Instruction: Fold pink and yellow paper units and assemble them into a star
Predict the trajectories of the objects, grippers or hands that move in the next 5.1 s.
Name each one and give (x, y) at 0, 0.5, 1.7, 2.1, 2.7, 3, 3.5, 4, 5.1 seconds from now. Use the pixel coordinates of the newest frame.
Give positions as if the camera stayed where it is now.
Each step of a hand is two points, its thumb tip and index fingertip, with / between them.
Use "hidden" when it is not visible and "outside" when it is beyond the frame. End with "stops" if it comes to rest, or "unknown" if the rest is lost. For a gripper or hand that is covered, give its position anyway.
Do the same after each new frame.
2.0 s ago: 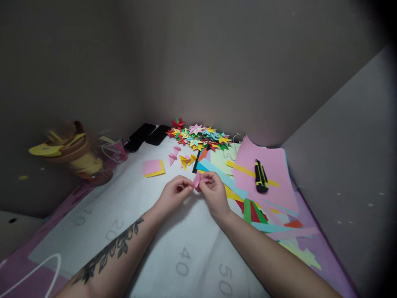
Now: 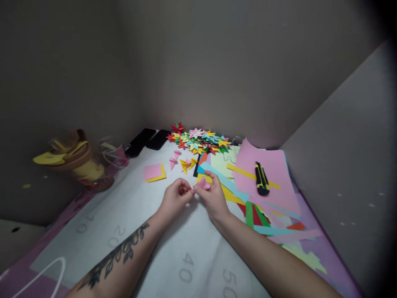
folded pink paper unit: (201, 185) (192, 179) (189, 183) (182, 186) (189, 193) (190, 191) (193, 187) (194, 188) (194, 196)
left hand: (195, 192)/(190, 192) (190, 187)/(183, 185) (194, 190)/(187, 180) (189, 188)/(185, 179) (190, 189)/(184, 183) (188, 189)/(185, 182) (185, 192)/(191, 190) (186, 191)/(190, 192) (192, 195)/(191, 199)
right hand: (196, 186)/(206, 173) (205, 178)/(210, 172) (194, 185)/(196, 189) (190, 190)/(197, 197) (197, 192)/(190, 191) (197, 190)/(192, 190) (200, 188)/(197, 187) (200, 190)/(196, 189) (195, 191)/(200, 188)

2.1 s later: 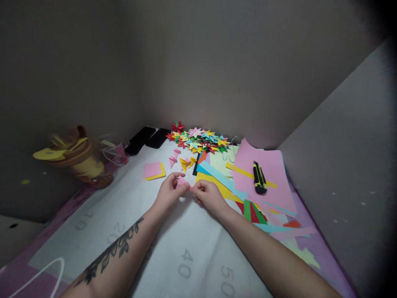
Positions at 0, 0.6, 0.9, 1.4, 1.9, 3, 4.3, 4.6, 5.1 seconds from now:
folded pink paper unit: (182, 183) (189, 190) (190, 189) (193, 184) (194, 185) (193, 194) (194, 187) (194, 191) (193, 185)
left hand: (189, 185)/(185, 177) (190, 186)/(184, 181) (188, 185)/(185, 179) (185, 188)/(191, 187) (187, 188)/(190, 189) (192, 192)/(190, 196) (187, 183)/(186, 188) (191, 189)/(191, 187) (187, 183)/(186, 181)
right hand: (190, 187)/(196, 194) (197, 190)/(190, 188) (197, 188)/(192, 188) (200, 185)/(197, 184) (199, 187)/(196, 186) (195, 188)/(200, 185) (197, 186)/(194, 178) (195, 184)/(195, 186) (195, 180)/(194, 182)

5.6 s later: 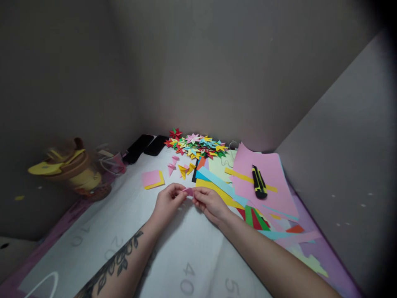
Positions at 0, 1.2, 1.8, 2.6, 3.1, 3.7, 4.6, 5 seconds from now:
folded pink paper unit: (190, 192) (193, 196) (192, 199) (192, 200) (194, 204) (194, 202) (191, 202) (191, 199)
left hand: (187, 192)/(185, 191) (189, 195)/(189, 195) (190, 197)/(189, 198) (193, 200)/(192, 199) (191, 201)/(193, 204) (194, 201)/(194, 203) (187, 198)/(187, 202) (192, 205)/(190, 195)
right hand: (193, 192)/(191, 192) (194, 193)/(195, 193) (194, 196)/(194, 198) (194, 197)/(193, 200) (195, 199)/(196, 203) (194, 196)/(196, 200) (194, 198)/(195, 203) (196, 195)/(198, 200)

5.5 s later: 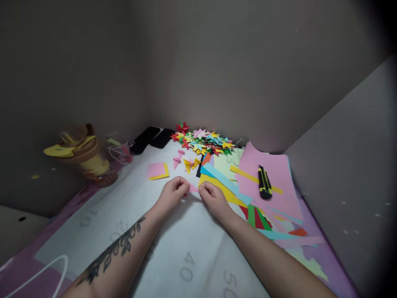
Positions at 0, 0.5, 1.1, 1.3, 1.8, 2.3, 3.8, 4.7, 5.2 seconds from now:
folded pink paper unit: (193, 189) (192, 195) (190, 198) (191, 190) (176, 172) stops
pink paper square: (156, 170) (156, 170) (156, 170) (156, 170) (159, 171) (159, 169) (191, 189) (188, 190) (191, 192)
left hand: (189, 185)/(188, 189) (195, 199)/(194, 195) (192, 192)/(190, 186) (172, 177)/(171, 173) (152, 173)/(157, 173) (154, 171)/(155, 175) (186, 182)/(186, 185) (193, 194)/(192, 193) (193, 197)/(189, 198)
right hand: (200, 189)/(202, 195) (196, 192)/(199, 190) (194, 192)/(198, 187) (196, 186)/(198, 183) (180, 170)/(178, 172) (181, 190)/(178, 177) (198, 183)/(200, 186) (196, 186)/(199, 187) (197, 184)/(202, 180)

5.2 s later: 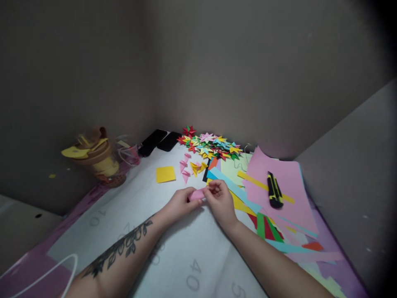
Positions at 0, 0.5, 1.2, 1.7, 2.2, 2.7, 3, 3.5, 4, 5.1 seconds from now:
left hand: (200, 200)/(196, 202) (201, 199)/(196, 206) (198, 195)/(195, 201) (198, 193)/(196, 193) (195, 193)/(194, 187) (195, 191)/(195, 193) (193, 191)/(194, 191) (192, 189)/(193, 190) (191, 190)/(193, 190) (194, 192)/(197, 192)
right hand: (204, 188)/(209, 184) (206, 188)/(211, 185) (211, 181)/(211, 188) (205, 186)/(204, 191) (206, 184)/(207, 192) (204, 186)/(207, 185) (206, 186)/(210, 186) (208, 185)/(210, 181) (206, 186)/(209, 189) (209, 185)/(211, 189)

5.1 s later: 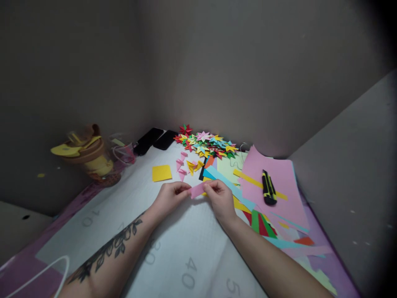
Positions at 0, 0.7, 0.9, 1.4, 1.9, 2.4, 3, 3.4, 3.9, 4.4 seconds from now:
pink paper square: (197, 190) (199, 183) (198, 183) (198, 189) (195, 185) (193, 205) (183, 189) (187, 191) (192, 195) (186, 194)
left hand: (190, 192)/(193, 192) (193, 189)/(191, 188) (193, 189)/(190, 188) (195, 195)/(194, 196) (194, 190)/(190, 198) (195, 193)/(193, 195) (178, 176)/(175, 184) (183, 179)/(180, 186) (191, 192)/(190, 187) (182, 195)/(185, 184)
right hand: (205, 184)/(207, 189) (196, 188)/(205, 181) (197, 187)/(206, 181) (200, 187)/(207, 181) (207, 180)/(213, 177) (195, 195)/(197, 200) (194, 197)/(194, 188) (195, 196)/(193, 189) (197, 190)/(199, 185) (190, 203)/(187, 207)

